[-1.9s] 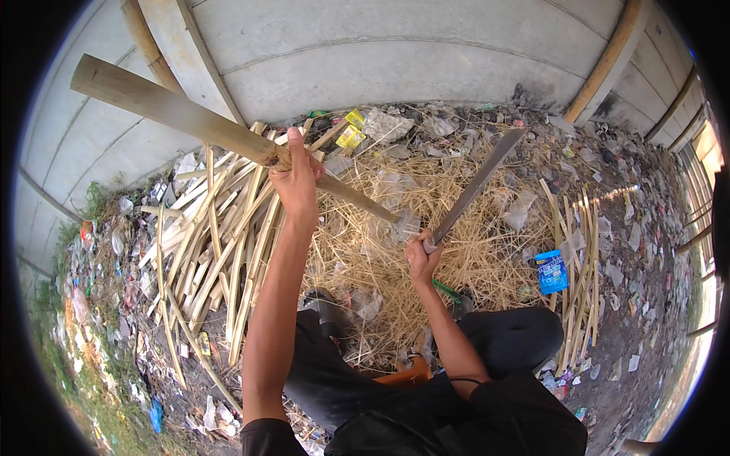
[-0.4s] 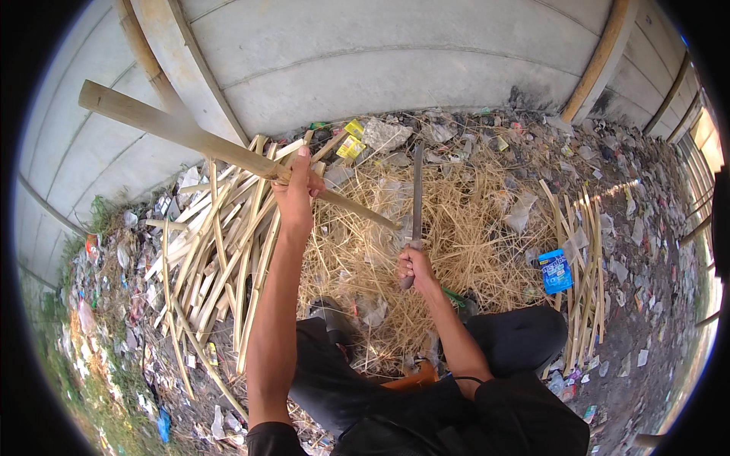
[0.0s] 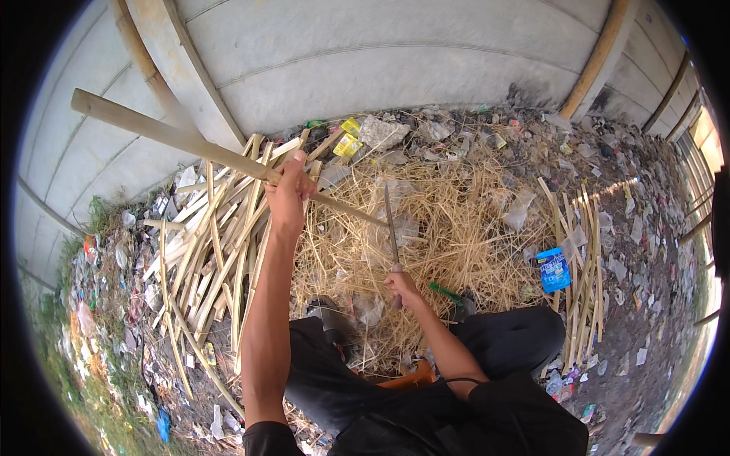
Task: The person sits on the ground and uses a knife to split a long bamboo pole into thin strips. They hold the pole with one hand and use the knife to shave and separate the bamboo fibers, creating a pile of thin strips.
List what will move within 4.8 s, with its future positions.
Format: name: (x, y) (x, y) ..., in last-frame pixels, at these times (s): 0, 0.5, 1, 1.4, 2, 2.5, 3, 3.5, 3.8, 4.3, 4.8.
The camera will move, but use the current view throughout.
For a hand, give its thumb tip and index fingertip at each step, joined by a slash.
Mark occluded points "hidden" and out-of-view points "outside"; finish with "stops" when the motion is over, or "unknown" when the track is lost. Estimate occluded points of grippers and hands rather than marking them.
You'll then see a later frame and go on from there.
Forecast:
long split bamboo slat: (234, 160) (231, 169) (229, 161) (235, 152) (234, 150) (249, 132) (264, 118) (251, 135) (234, 144) (231, 151) (229, 167)
long steel machete knife: (392, 239) (430, 183) (393, 242) (419, 220) (394, 242) (397, 241) (399, 241) (433, 200) (400, 247) (418, 182) (403, 248)
left hand: (298, 156)/(292, 188) (281, 152)/(284, 187) (287, 149)/(292, 183) (303, 145)/(310, 181) (314, 150)/(317, 185) (338, 148)/(336, 185) (359, 149)/(356, 186) (337, 146)/(338, 186) (316, 148)/(321, 182) (303, 148)/(308, 184) (311, 170)/(294, 197)
right hand: (390, 275)/(397, 277) (399, 245)/(405, 252) (389, 281)/(397, 281) (403, 263)/(408, 264) (391, 284)/(398, 287) (394, 278)/(403, 279) (396, 280)/(400, 283) (399, 257)/(406, 261) (396, 278)/(404, 282) (393, 246)/(398, 252) (397, 280)/(406, 286)

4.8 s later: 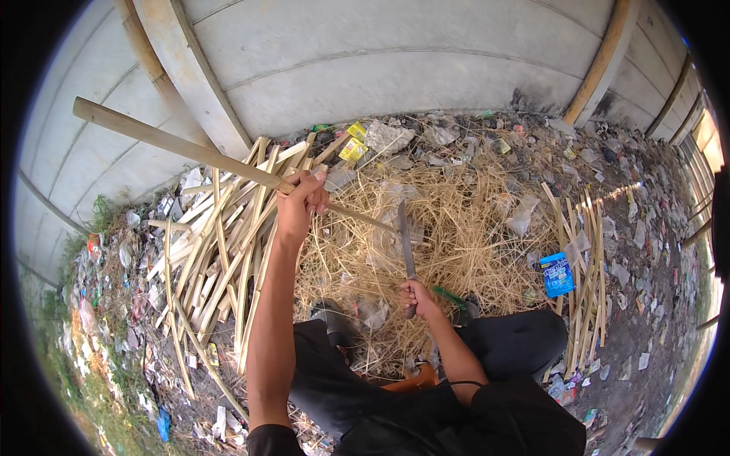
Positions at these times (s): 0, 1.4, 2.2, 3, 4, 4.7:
long steel machete knife: (407, 251) (401, 240) (429, 202) (448, 204) (402, 246) (403, 236)
left hand: (319, 173)/(302, 199) (272, 158)/(274, 186) (284, 152)/(289, 183) (309, 178)/(294, 201) (280, 155)/(280, 185) (260, 158)/(277, 183)
right hand: (401, 283)/(410, 289) (402, 286)/(407, 290) (401, 259)/(407, 263) (406, 261)/(412, 265) (397, 283)/(403, 286) (392, 276)/(397, 278)

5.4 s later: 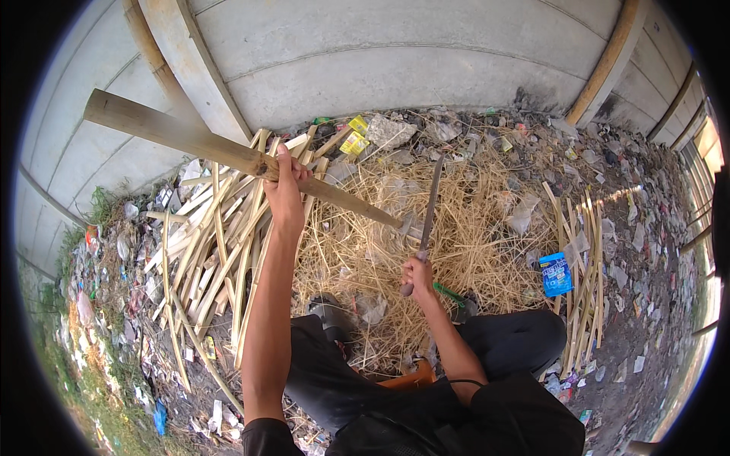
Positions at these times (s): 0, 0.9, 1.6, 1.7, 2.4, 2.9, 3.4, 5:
long steel machete knife: (429, 220) (468, 210) (426, 209) (442, 190) (406, 236) (405, 238) (408, 215) (412, 245)
left hand: (280, 145)/(292, 170) (295, 143)/(304, 169) (313, 153)/(310, 186) (312, 152)/(307, 189) (320, 147)/(316, 183) (316, 146)/(314, 183) (320, 146)/(318, 182) (333, 182)/(312, 209)
right hand: (407, 261)/(412, 266) (407, 256)/(414, 260) (408, 259)/(413, 268) (408, 250)/(411, 258) (400, 263)/(402, 275) (408, 260)/(406, 280) (414, 245)/(404, 265) (402, 275)/(407, 281)

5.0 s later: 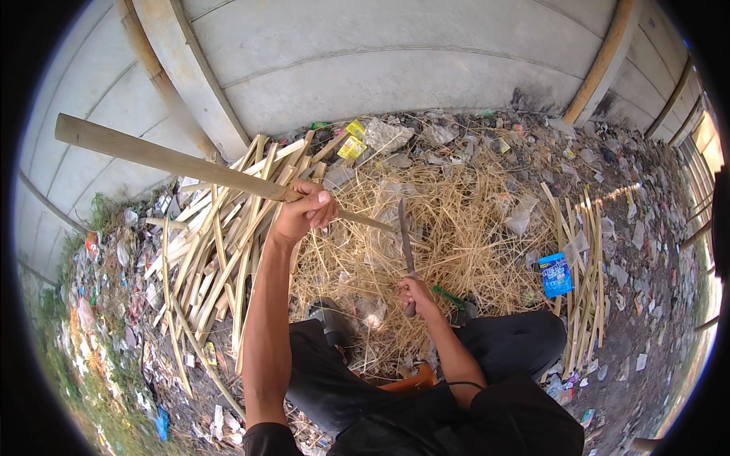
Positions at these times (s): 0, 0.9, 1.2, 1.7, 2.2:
long steel machete knife: (407, 250) (414, 224) (418, 220) (421, 207) (395, 246)
left hand: (325, 191)/(305, 218) (313, 164)/(306, 192) (313, 169)/(300, 194) (309, 170)/(296, 195) (306, 169)/(293, 193)
right hand: (399, 280)/(404, 286) (402, 268)/(409, 276) (396, 269)/(402, 275) (400, 258)/(405, 264) (388, 283)/(393, 284)

